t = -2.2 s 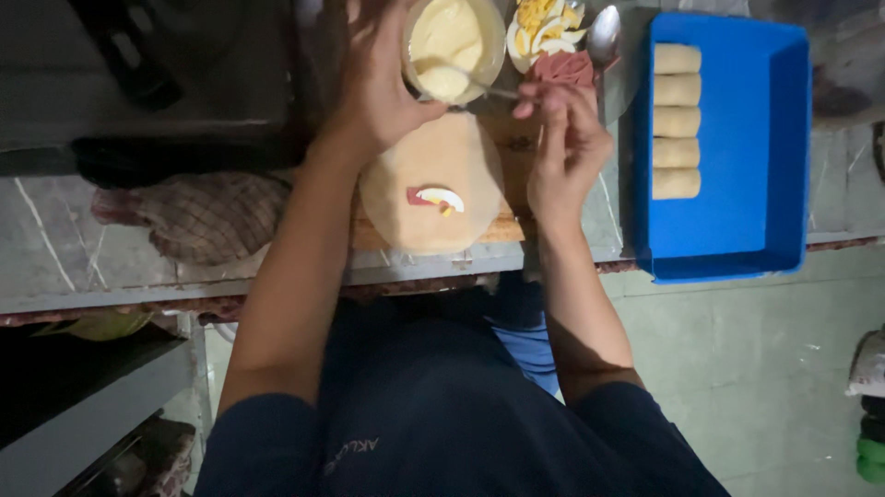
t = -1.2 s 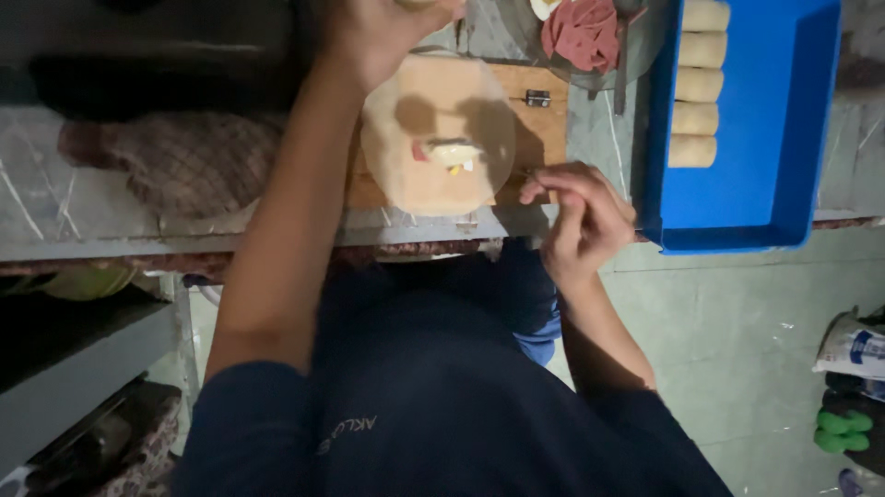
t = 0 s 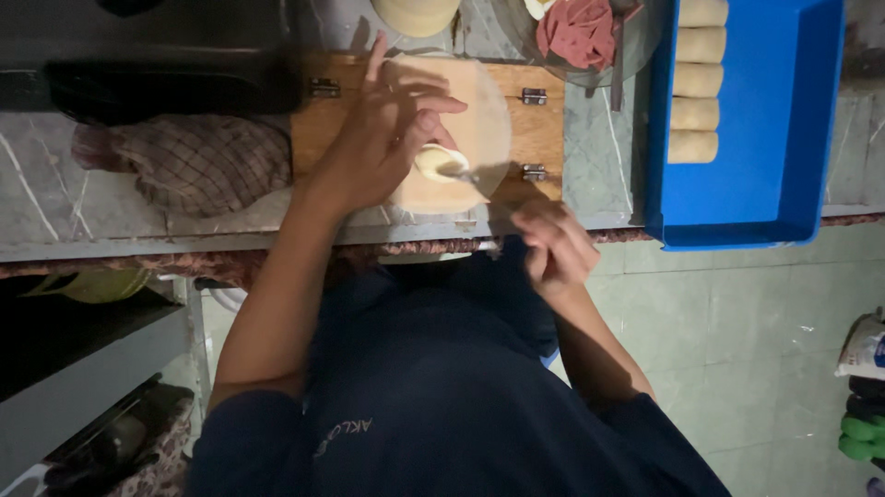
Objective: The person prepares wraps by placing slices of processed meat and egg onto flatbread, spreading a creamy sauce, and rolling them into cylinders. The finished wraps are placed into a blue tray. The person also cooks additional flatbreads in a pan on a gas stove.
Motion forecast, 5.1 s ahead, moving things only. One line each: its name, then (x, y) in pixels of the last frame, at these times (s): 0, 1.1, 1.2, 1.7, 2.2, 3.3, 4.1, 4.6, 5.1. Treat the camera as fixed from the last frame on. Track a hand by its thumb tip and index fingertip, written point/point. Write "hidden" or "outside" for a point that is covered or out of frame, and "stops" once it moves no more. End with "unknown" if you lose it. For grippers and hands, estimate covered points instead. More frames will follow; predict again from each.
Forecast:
flatbread wrap with meat and egg filling: (445, 135) (445, 135) (445, 135) (435, 118) (435, 115) (420, 119) (415, 127) (430, 117) (434, 116)
left hand: (430, 105)/(457, 126) (405, 210)/(416, 194) (402, 214)/(414, 196) (411, 171)/(410, 159) (401, 153)/(420, 124) (431, 193)/(362, 130) (433, 220)/(385, 157) (443, 218)/(419, 165) (443, 224)/(410, 165)
right hand: (548, 225)/(538, 216) outside (548, 37)/(551, 39) (485, 163)/(487, 164) (478, 155)/(455, 132) (477, 164)/(502, 101) (396, 102)/(390, 90) (438, 78)/(412, 74) (432, 93)/(422, 81)

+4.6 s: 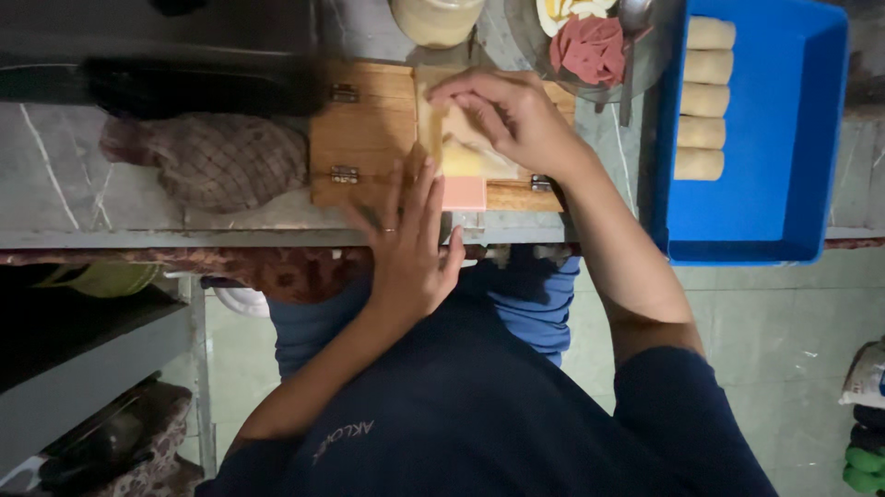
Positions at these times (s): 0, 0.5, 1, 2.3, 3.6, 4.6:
flatbread wrap with meat and egg filling: (456, 133) (457, 133) (457, 136) (462, 161) (461, 129) (453, 140)
left hand: (458, 230)/(437, 179) (458, 236)/(429, 178) (452, 238)/(451, 201) (498, 163)/(503, 155) (435, 150)/(464, 150) (444, 184)/(462, 96)
right hand: (459, 97)/(435, 92) (454, 111)/(444, 99) (451, 123)/(447, 107) (548, 172)/(548, 165) (497, 151)/(489, 128) (448, 180)/(471, 106)

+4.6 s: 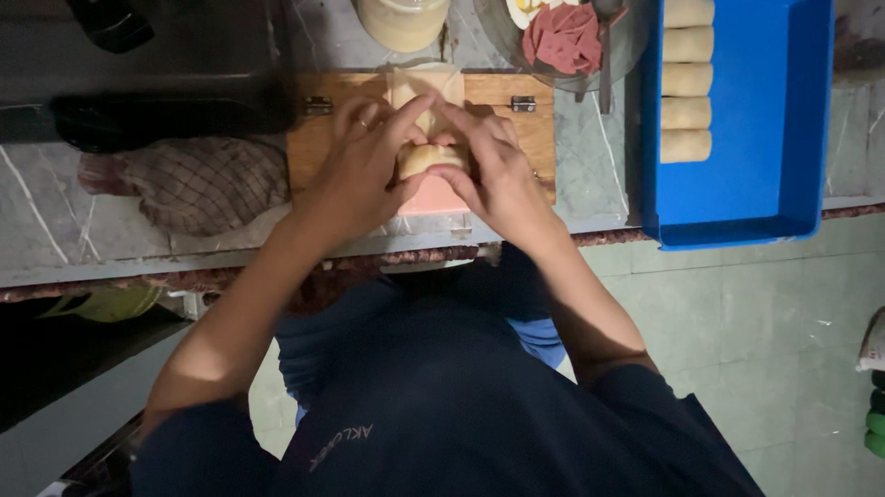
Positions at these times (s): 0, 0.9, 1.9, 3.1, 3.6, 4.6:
flatbread wrap with meat and egg filling: (429, 138) (438, 95) (432, 69) (608, 237) (707, 177) (661, 156)
left hand: (424, 182)/(432, 93) (414, 121)/(417, 105) (408, 70)/(401, 48) (522, 190)/(544, 209) (436, 183)/(461, 164) (338, 237)/(363, 201)
right hand: (427, 179)/(442, 103) (458, 126)/(456, 107) (449, 73)/(442, 44) (597, 242)/(598, 212) (706, 173)/(731, 147) (670, 182)/(674, 169)

